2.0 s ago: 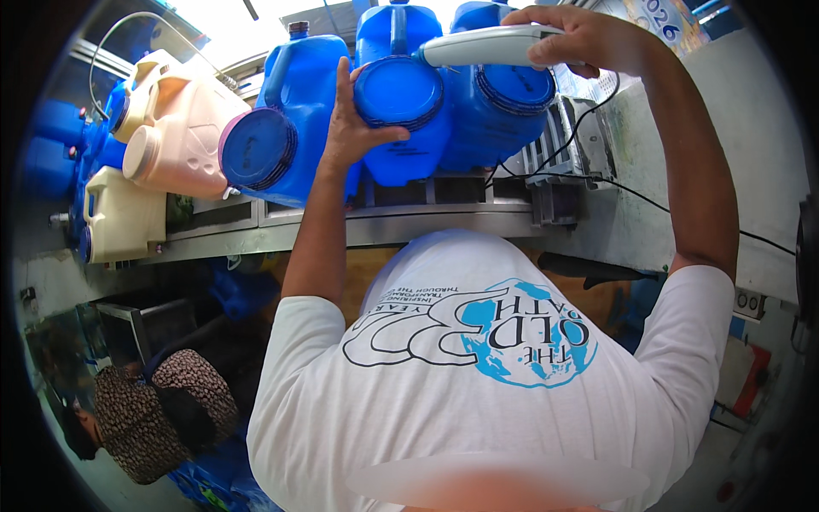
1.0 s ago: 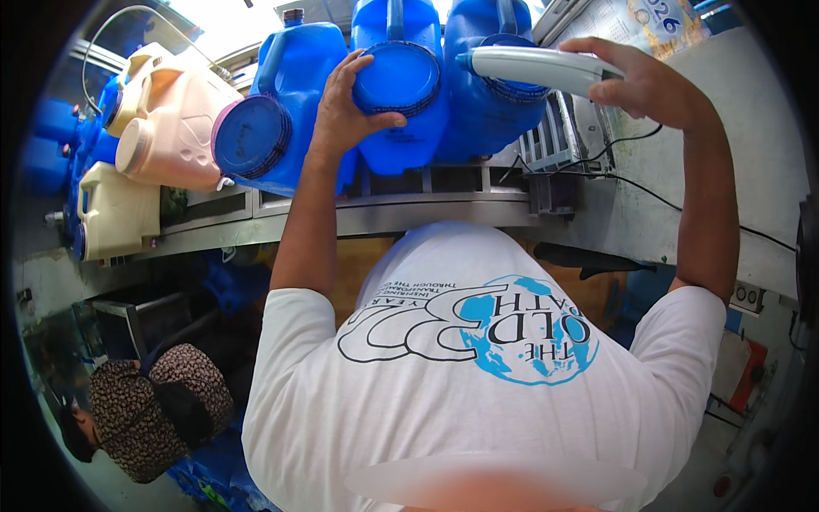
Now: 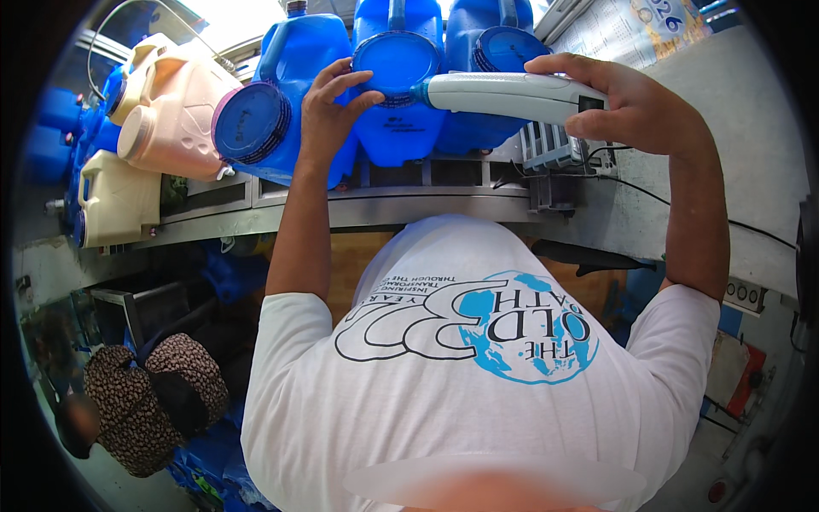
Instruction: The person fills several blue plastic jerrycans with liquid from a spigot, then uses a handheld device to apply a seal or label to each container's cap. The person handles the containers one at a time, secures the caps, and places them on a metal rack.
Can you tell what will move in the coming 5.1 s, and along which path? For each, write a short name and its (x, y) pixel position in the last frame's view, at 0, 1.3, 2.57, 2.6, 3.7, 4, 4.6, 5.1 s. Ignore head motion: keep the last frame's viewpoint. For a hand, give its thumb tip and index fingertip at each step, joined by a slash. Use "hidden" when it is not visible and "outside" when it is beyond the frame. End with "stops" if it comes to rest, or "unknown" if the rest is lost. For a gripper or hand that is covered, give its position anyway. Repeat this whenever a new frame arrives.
white heat gun with teal nozzle: (514, 96) (494, 69) (497, 153) (499, 152) (395, 29) (396, 3) (413, 2) (383, 24)
left hand: (379, 96)/(369, 71) (381, 97)/(365, 69) (412, 117)/(336, 52) (413, 117)/(336, 51) (422, 111)/(327, 54) (421, 113)/(327, 54) (416, 113)/(337, 35) (408, 115)/(334, 37)
right hand: (573, 135)/(533, 68) (558, 101)/(516, 39) (546, 214)/(533, 152) (550, 212)/(536, 149) (450, 18)/outside outside outside outside

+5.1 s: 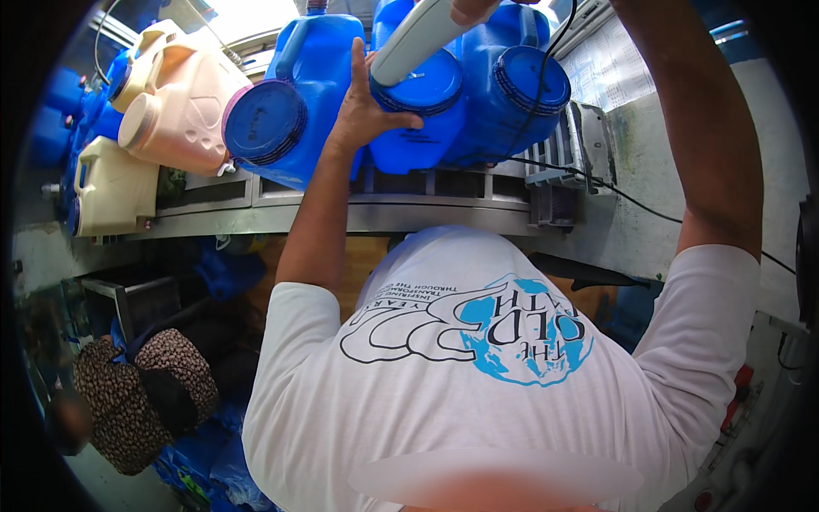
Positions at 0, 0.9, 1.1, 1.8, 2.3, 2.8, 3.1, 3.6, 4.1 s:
white heat gun with teal nozzle: (420, 36) (516, 169) (506, 173) (484, 178) (511, 161) (505, 169) (491, 162) (494, 133) (428, 120)
bright blue jerrycan: (416, 95) (407, 91) (400, 90) (397, 89) (398, 89) (406, 93) stops
blue jerrycan with dark lid: (294, 102) (294, 102) (294, 102) (294, 102) (294, 102) (294, 102) (294, 102) (308, 109) (313, 104)
left hand: (423, 126)/(355, 39) (448, 94)/(412, 36) (443, 74)/(397, 33) (429, 62)/(403, 31) (431, 54)/(401, 30) (424, 46)/(402, 23) (353, 14)/(339, 2) (266, 98)/(260, 56) (303, 145)/(300, 65)
right hand: (471, 18)/(443, 2) (547, 217)/(543, 168) (540, 219)/(539, 172) (521, 225)/(519, 177) (524, 219)/(531, 172) (522, 226)/(532, 181) (518, 230)/(527, 181) (521, 202)/(529, 150) (472, 172)/(469, 115)

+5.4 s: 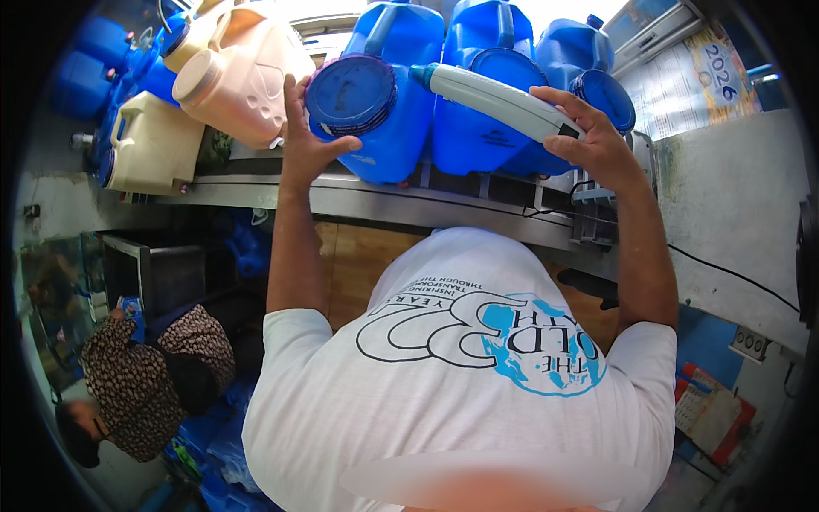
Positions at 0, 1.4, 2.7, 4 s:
white heat gun with teal nozzle: (499, 101) (388, 45) (498, 69) (459, 107)
left hand: (364, 144)/(291, 72) (384, 131)/(303, 80) (383, 126)/(301, 92) (380, 138)/(306, 99)
right hand: (549, 146)/(532, 94) (442, 47)/(414, 14) (568, 101)/(533, 35) (530, 134)/(481, 61)

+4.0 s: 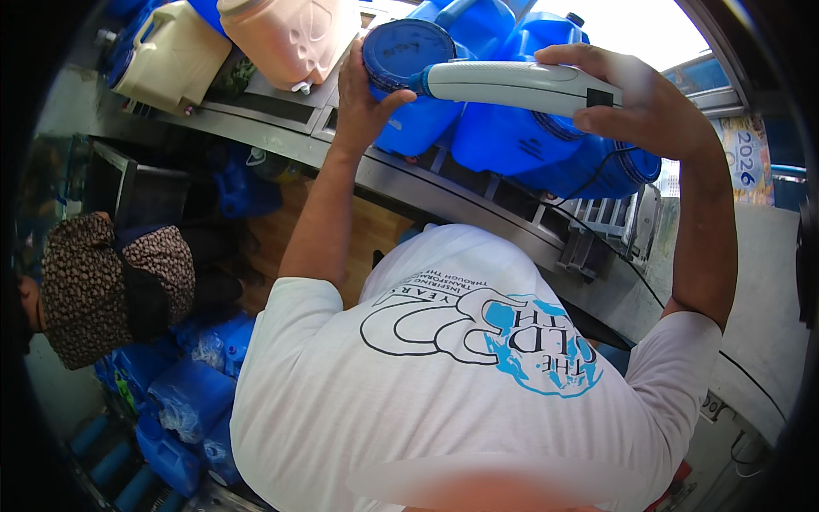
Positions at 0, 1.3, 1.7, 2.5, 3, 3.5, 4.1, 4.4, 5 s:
white heat gun with teal nozzle: (518, 87) (548, 71) (525, 143) (496, 147) (481, 154) (484, 151) (472, 160) (474, 158) (494, 144)
blue jerrycan with dark lid: (429, 70) (428, 85) (420, 77) (411, 71) stops
left hand: (418, 100)/(359, 42) (413, 111)/(377, 28) (424, 51)/(403, 6) (409, 44)/(391, 18) (410, 37)/(389, 11) (419, 45)/(407, 11) (404, 35)/(386, 1) (404, 33)/(384, 2) (391, 25)/(371, 8)
right hand: (578, 128)/(547, 57) (596, 104)/(571, 40) (571, 191)/(563, 139) (534, 193)/(530, 152) (521, 203)/(516, 161) (515, 204)/(511, 164) (514, 212)/(509, 169) (514, 213)/(512, 167) (519, 208)/(523, 163)

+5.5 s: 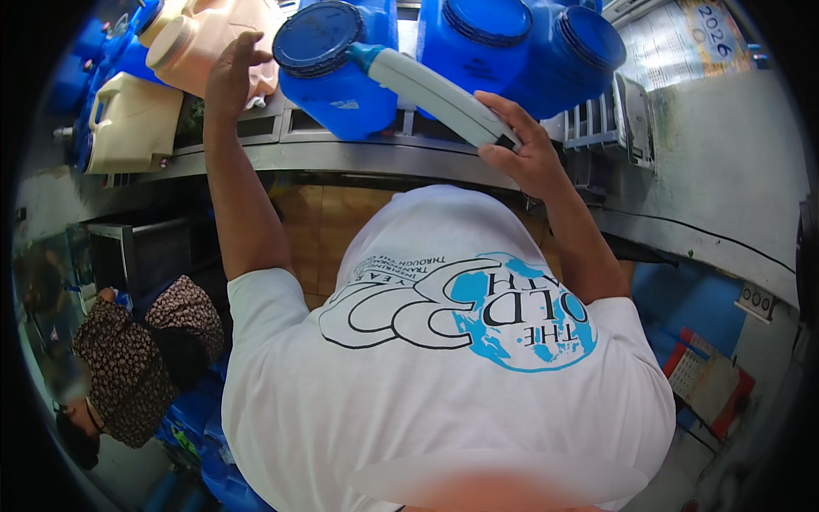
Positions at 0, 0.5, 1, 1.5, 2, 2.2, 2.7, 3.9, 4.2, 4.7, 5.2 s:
white heat gun with teal nozzle: (438, 96) (662, 97) (648, 128) (655, 137) stops
bright blue jerrycan: (473, 45) (473, 45) (473, 45) (473, 45) outside (486, 8) (478, 8) (286, 31) (290, 27) outside outside
blue jerrycan with dark lid: (339, 64) (344, 59) (348, 45) (361, 27) (369, 11) (371, 8) (199, 102) (199, 102) (199, 102) (200, 92) (192, 79)
darker blue jerrycan: (572, 54) (572, 54) (572, 54) (572, 54) (572, 54) (572, 54) (572, 54) (572, 54) (572, 54) (572, 54) (501, 4)
peach plastic jerrycan: (205, 46) (205, 46) (205, 46) (205, 46) (205, 46) (205, 46) (217, 37) (168, 88) (147, 84) stops
left hand: (253, 36)/(260, 34) (283, 64)/(251, 43) (292, 69)/(250, 53) (354, 71)/(293, 24) (360, 63)/(315, 2) (333, 55)/(266, 15) (199, 30)/(161, 28) (148, 65)/(143, 60) (140, 168)/(131, 111) (170, 172)/(151, 116) (159, 154)/(130, 106)
right hand: (478, 153)/(471, 101) (675, 141)/(663, 107) (650, 152)/(653, 146) (484, 73)/(500, 30) (474, 20)/outside outside outside outside outside outside outside

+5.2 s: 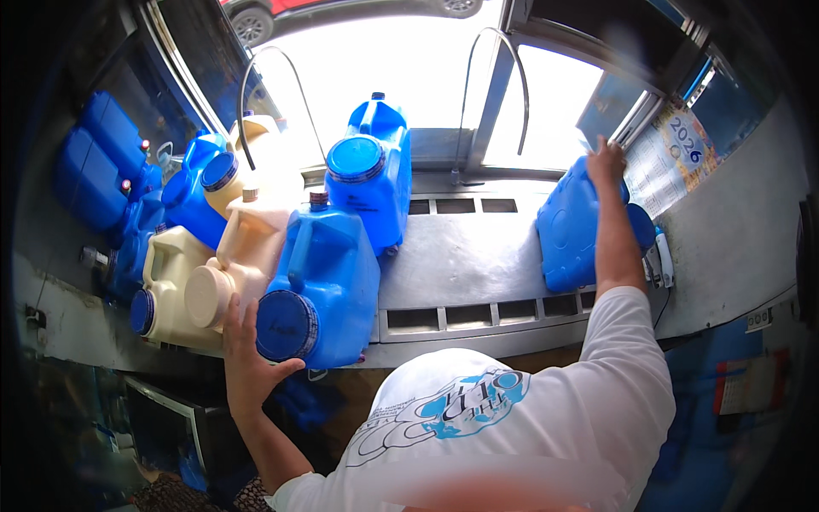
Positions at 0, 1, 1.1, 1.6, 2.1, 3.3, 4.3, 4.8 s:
darker blue jerrycan: (586, 224) (470, 222) (469, 223) (474, 239) (470, 246) (461, 242) (470, 258) (471, 243)
round blue screw lid: (641, 228) (477, 239) (471, 238) (475, 265) (452, 268) (428, 249) (463, 277) (500, 282)
left hand: (305, 367)/(258, 303) (466, 282)/(458, 216) (455, 282)/(452, 214) (450, 292)/(405, 219) (462, 316)/(412, 242) (426, 292)/(391, 235) (457, 324)/(420, 270) (504, 311)/(464, 258)
right hand: (587, 152)/(598, 140) (510, 143)/(511, 126) (489, 146)/(481, 127) (504, 166)/(493, 153) (501, 174)/(508, 173) (504, 176)/(506, 173) (509, 179)/(502, 174) (483, 296)/(464, 239)

